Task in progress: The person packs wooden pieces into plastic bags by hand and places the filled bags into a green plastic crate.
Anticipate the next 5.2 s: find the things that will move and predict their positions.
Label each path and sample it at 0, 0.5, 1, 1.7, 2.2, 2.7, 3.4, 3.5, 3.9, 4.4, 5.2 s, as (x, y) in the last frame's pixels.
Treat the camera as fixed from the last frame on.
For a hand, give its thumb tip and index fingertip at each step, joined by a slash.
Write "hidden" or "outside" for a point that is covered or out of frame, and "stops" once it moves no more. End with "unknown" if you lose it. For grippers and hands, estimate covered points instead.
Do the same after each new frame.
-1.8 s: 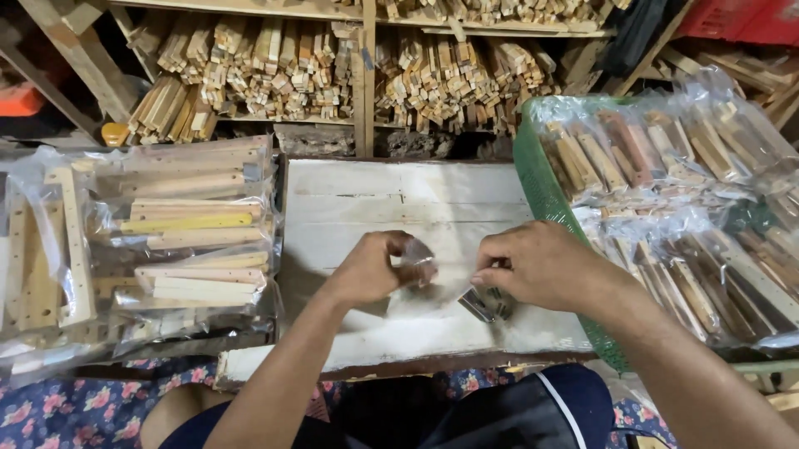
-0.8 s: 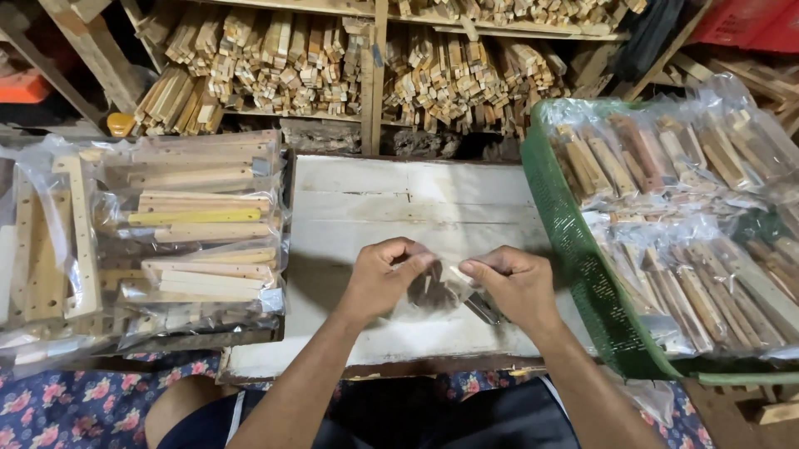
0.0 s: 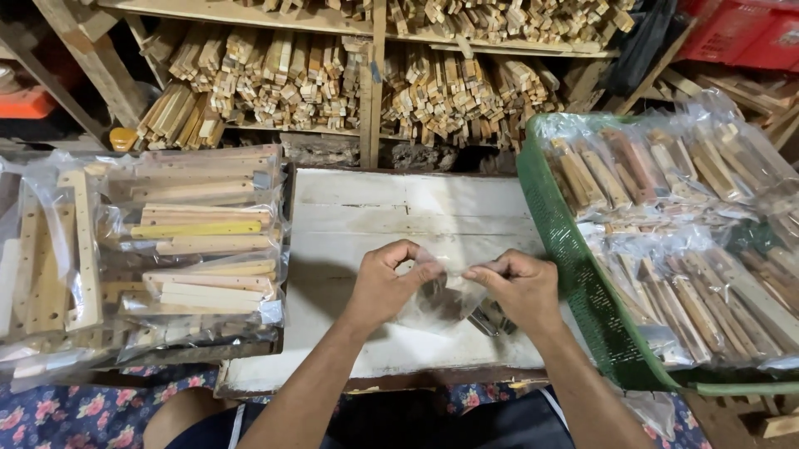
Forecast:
clear bag of wooden pieces: (437, 294) (424, 286) (418, 284) (411, 285) (414, 283) (417, 286) (406, 300) (412, 300) (426, 291) (421, 290) (429, 302)
metal stapler with yellow tips: (483, 322) (483, 322) (483, 322) (483, 322) (483, 322) (483, 322) hidden hidden hidden (481, 305) (466, 275)
left hand: (442, 270)/(433, 262) (423, 245)/(430, 252) (413, 255)/(414, 248) (424, 268)/(434, 270) (431, 258)/(441, 259) (423, 261)/(434, 259) (432, 274)/(431, 247) (429, 270)/(422, 243) (428, 270)/(428, 265) (420, 260)/(424, 257) (421, 276)/(439, 266)
right hand: (462, 270)/(477, 266) (456, 268)/(462, 257) (467, 263)/(458, 265) (444, 265)/(435, 267) (443, 261)/(435, 260) (441, 272)/(433, 283) (421, 280)/(421, 263) (425, 277)/(430, 268) (434, 268)/(435, 263) (467, 310)/(473, 291) (443, 297)/(451, 248)

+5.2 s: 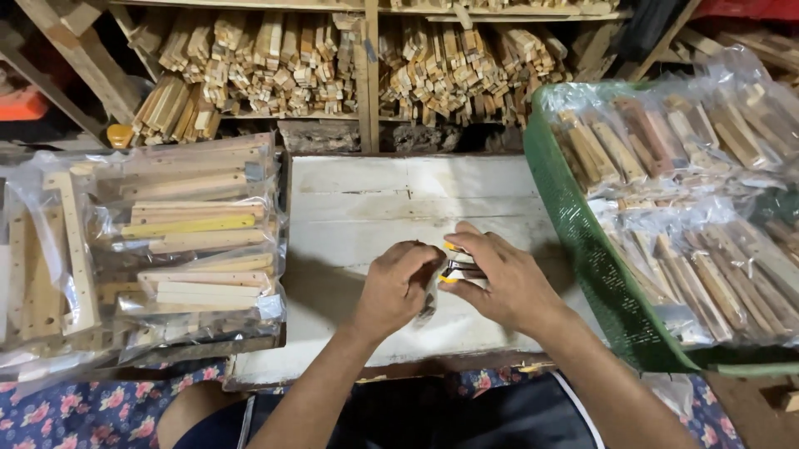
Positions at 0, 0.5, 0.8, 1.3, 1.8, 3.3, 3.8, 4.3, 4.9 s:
clear bag of wooden pieces: (427, 294) (428, 287) (430, 294) (431, 294) (423, 288) outside outside stops
metal stapler with yellow tips: (463, 266) (474, 256) (465, 268) (463, 270) (466, 258) hidden (469, 295) stops
left hand: (421, 266)/(438, 255) (427, 261)/(441, 255) (429, 261)/(446, 258) (441, 259)/(446, 250) (445, 303)/(434, 253) outside (4, 268)/(9, 259) (493, 343)/(493, 334) (271, 346)/(286, 340)
right hand: (444, 286)/(451, 236) (452, 272)/(465, 258) (458, 283)/(460, 247) (446, 280)/(450, 253) (461, 269)/(462, 246) outside (138, 288)/(134, 261) (570, 289)/(561, 284) (328, 249)/(331, 251)

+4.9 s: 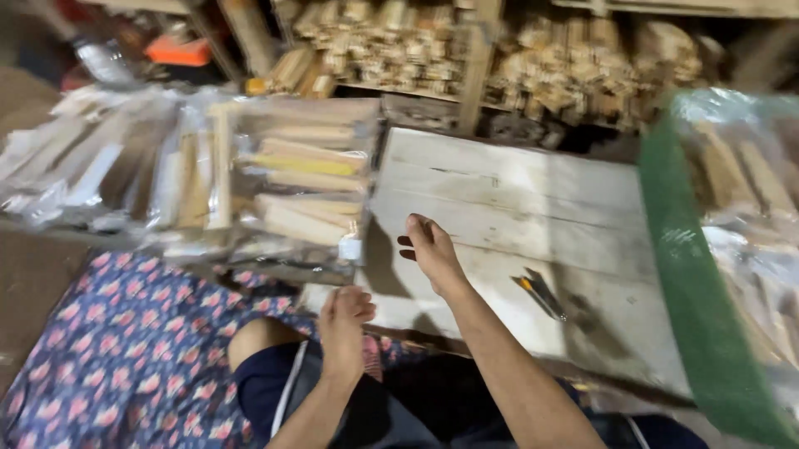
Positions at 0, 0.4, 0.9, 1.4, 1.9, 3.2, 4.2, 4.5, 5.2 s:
wooden bench piled with filled bags: (187, 181) (205, 195) (206, 190) (186, 185) (177, 179) (250, 181) stops
clear bag of wooden pieces: hidden hidden hidden hidden hidden (734, 323) (751, 321) outside (583, 296)
left hand: (342, 290)/(355, 290) (81, 253)/(137, 258) (101, 219)/(117, 232) (85, 220)/(107, 229) (72, 222)/(97, 228) (599, 374)/(600, 363) (583, 361)/(583, 358) (593, 351)/(592, 346) (592, 259)/(592, 266)
right hand: (410, 216)/(412, 220) (368, 185)/(372, 193) (355, 186)/(358, 195) (340, 177)/(339, 188) (346, 174)/(339, 185) (747, 353)/(771, 349) (767, 338)/(740, 325) outside (612, 288)/(624, 277)

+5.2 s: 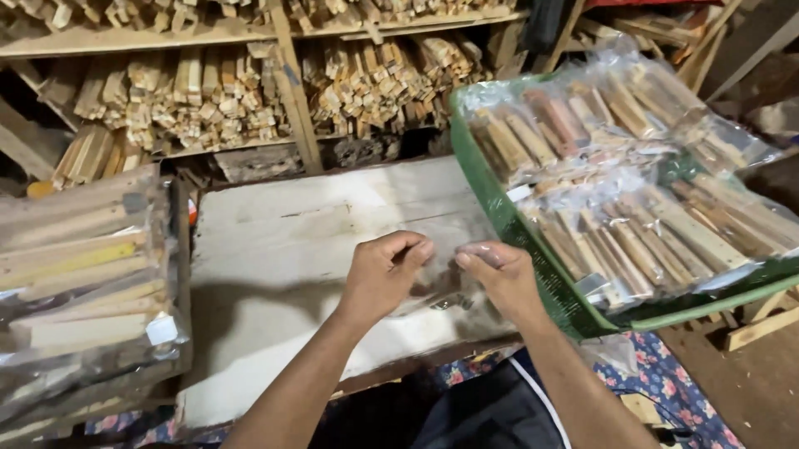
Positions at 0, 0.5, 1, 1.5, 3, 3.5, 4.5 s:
clear bag of wooden pieces: (439, 277) (380, 285) (369, 284) (370, 283) (375, 286) (367, 293) (381, 281)
left hand: (430, 244)/(433, 249) (363, 255)/(360, 254) (353, 251)/(353, 241) (345, 252)/(358, 246) (379, 257)/(390, 259) (370, 258)/(379, 260) (398, 275)/(387, 262)
right hand: (461, 260)/(466, 246) (414, 243)/(414, 234) (393, 240)/(396, 236) (412, 244)/(402, 245) (396, 256)/(388, 252) (393, 268)/(389, 277) (386, 259)/(391, 262)

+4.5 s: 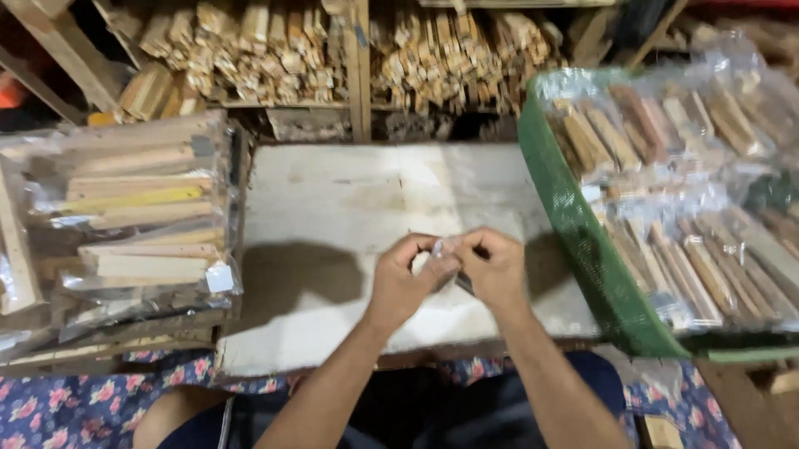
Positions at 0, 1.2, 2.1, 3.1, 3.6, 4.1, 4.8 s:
metal stapler with yellow tips: (464, 282) (473, 255) (487, 235) (459, 280) stops
clear bag of wooden pieces: (439, 264) (445, 277) (431, 251) (296, 185) (269, 174) (275, 176) (275, 176)
left hand: (458, 261)/(447, 245) (451, 246)/(457, 243) (433, 278)/(421, 272) (292, 216)/(272, 221) (292, 229)/(262, 212) (384, 263)/(378, 246) (473, 247)/(464, 228)
right hand: (446, 242)/(451, 246) (466, 276)/(471, 237) (470, 237)/(475, 241) (300, 198)/(321, 194) (297, 204)/(302, 206) (378, 256)/(373, 246) (464, 234)/(459, 224)

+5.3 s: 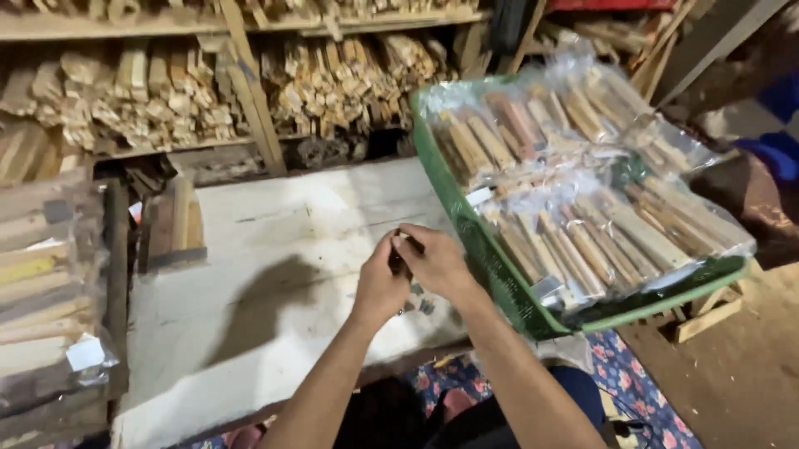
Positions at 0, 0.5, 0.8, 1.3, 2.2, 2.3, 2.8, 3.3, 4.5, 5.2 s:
clear bag of wooden pieces: (524, 256) (524, 256) (527, 254) (534, 220) (416, 257) (415, 254) (404, 263) (405, 267) (406, 272) (411, 278)
left hand: (413, 245)/(404, 225) (510, 226)/(509, 200) (501, 219)/(504, 197) (509, 203)/(484, 184) (405, 253)/(404, 251) (402, 257)/(401, 254) (402, 234)/(406, 236) (390, 231)/(401, 221) (398, 243)/(409, 243) (404, 246)/(414, 244)
right hand: (396, 239)/(392, 227) (519, 242)/(530, 237) (519, 269)/(530, 271) (564, 232)/(561, 235) (455, 207)/(458, 216) (462, 202)/(462, 208) (439, 228)/(440, 226) (436, 236)/(436, 223) (439, 246)/(433, 247) (419, 250)/(416, 253)

